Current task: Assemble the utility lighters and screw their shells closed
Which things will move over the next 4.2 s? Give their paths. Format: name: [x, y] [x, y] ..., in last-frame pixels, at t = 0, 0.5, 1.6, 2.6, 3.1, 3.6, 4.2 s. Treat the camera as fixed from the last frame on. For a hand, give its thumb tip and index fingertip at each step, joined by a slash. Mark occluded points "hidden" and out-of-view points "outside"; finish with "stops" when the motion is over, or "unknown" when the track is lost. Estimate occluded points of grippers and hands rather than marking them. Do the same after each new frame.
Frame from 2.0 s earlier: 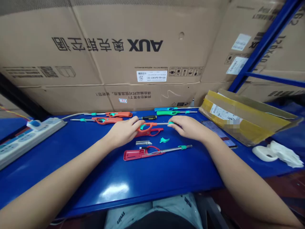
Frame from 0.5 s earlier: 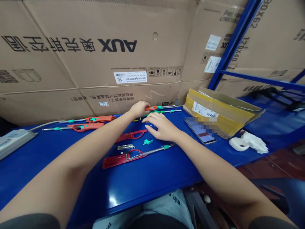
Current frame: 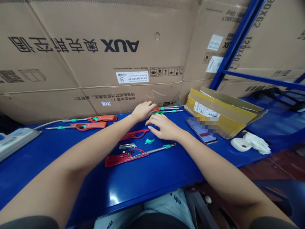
green utility lighter: [160, 113] [159, 112] [150, 118] [153, 120] [160, 113] [160, 114] [156, 115]
left hand: [153, 111]/[156, 109] [153, 113]/[153, 112] [143, 122]/[140, 117] [148, 125]/[152, 120] [153, 117]/[157, 111] [153, 117]/[152, 115] [142, 124]/[144, 119]
right hand: [149, 127]/[146, 126] [149, 128]/[147, 129] [157, 119]/[157, 120] [161, 119]/[159, 121] [168, 114]/[165, 112] [166, 116]/[164, 112] [162, 120]/[160, 121]

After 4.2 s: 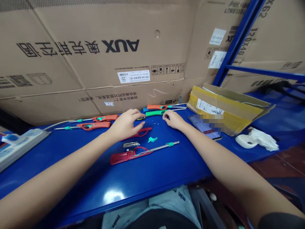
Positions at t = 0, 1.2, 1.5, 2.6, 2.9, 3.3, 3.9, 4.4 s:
small teal plastic trigger: [152, 139] [152, 139] [152, 139] hidden hidden hidden [152, 142] [147, 148]
left hand: [144, 122]/[146, 118] [126, 153]/[123, 147] [125, 164]/[122, 149] [135, 159]/[129, 153] [137, 157]/[135, 149] [134, 150]/[137, 149] [134, 155]/[136, 154] [133, 152]/[134, 152]
right hand: [164, 118]/[163, 119] [161, 116]/[160, 118] [163, 120]/[163, 120] [142, 151]/[141, 151] [143, 150]/[141, 148] [142, 148]/[142, 149] [155, 144]/[151, 142] [148, 153]/[145, 146]

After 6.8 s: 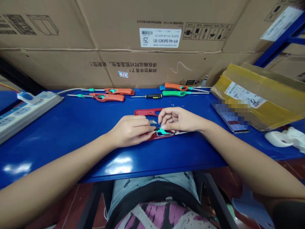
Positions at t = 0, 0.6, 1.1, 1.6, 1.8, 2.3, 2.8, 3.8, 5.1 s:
left hand: [152, 133]/[156, 131] [156, 127]/[159, 125] [157, 128]/[159, 126] [157, 128]/[160, 128] [157, 129]/[160, 129] [157, 131]/[160, 130] [156, 130]/[161, 130] [158, 133]/[160, 134] [150, 132]/[154, 131]
right hand: [162, 130]/[160, 123] [162, 128]/[160, 122] [163, 132]/[162, 124] [163, 131]/[163, 125] [163, 132]/[164, 125] [165, 131]/[165, 126] [165, 130]/[165, 126] [162, 134]/[161, 130] [164, 132]/[164, 134]

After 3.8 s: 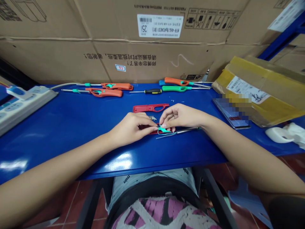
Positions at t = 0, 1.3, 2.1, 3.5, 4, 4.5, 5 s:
open red lighter body with metal wand: [158, 131] [154, 129] [154, 127] stops
small teal plastic trigger: [163, 130] [158, 126] [158, 124] stops
left hand: [157, 129]/[159, 130] [149, 128]/[154, 128] [149, 126]/[152, 124] [149, 127]/[154, 126] [149, 127]/[157, 124] [149, 125]/[159, 121] [148, 125]/[158, 118]
right hand: [162, 130]/[161, 126] [164, 128]/[164, 130] [163, 125]/[163, 128] [164, 125]/[164, 129] [161, 125]/[162, 127] [166, 124]/[165, 128] [165, 124]/[165, 128]

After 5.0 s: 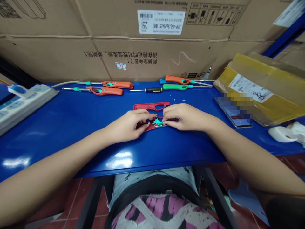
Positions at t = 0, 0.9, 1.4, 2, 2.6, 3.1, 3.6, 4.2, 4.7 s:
left hand: [149, 124]/[159, 116] [150, 126]/[160, 117] [158, 126]/[159, 119] [156, 127]/[161, 120] [156, 124]/[158, 119] [157, 123]/[158, 119] [153, 119]/[156, 115] [155, 124]/[157, 117] [156, 128]/[157, 119]
right hand: [166, 123]/[165, 126] [167, 124]/[166, 129] [166, 127]/[166, 127] [161, 128]/[167, 127] [161, 127]/[166, 127] [159, 126]/[161, 124] [167, 128]/[169, 117] [172, 126]/[172, 125] [173, 120]/[172, 122]

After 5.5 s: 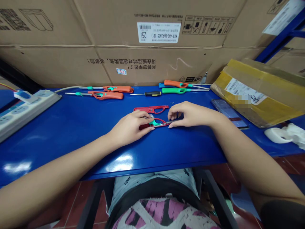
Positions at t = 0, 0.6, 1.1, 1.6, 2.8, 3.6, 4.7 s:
small clear gas canister: hidden [151, 117] [149, 117] [146, 118] [146, 129] [151, 126] [151, 125]
left hand: [153, 128]/[156, 122] [153, 129]/[156, 122] [156, 131]/[159, 120] [147, 118]/[148, 116] [145, 133]/[150, 131] [150, 128]/[154, 126] [149, 127]/[154, 125]
right hand: [169, 127]/[170, 123] [170, 125]/[172, 125] [163, 125]/[164, 123] [159, 130]/[158, 127] [161, 130]/[161, 131] [164, 128]/[162, 131] [163, 128]/[163, 131]

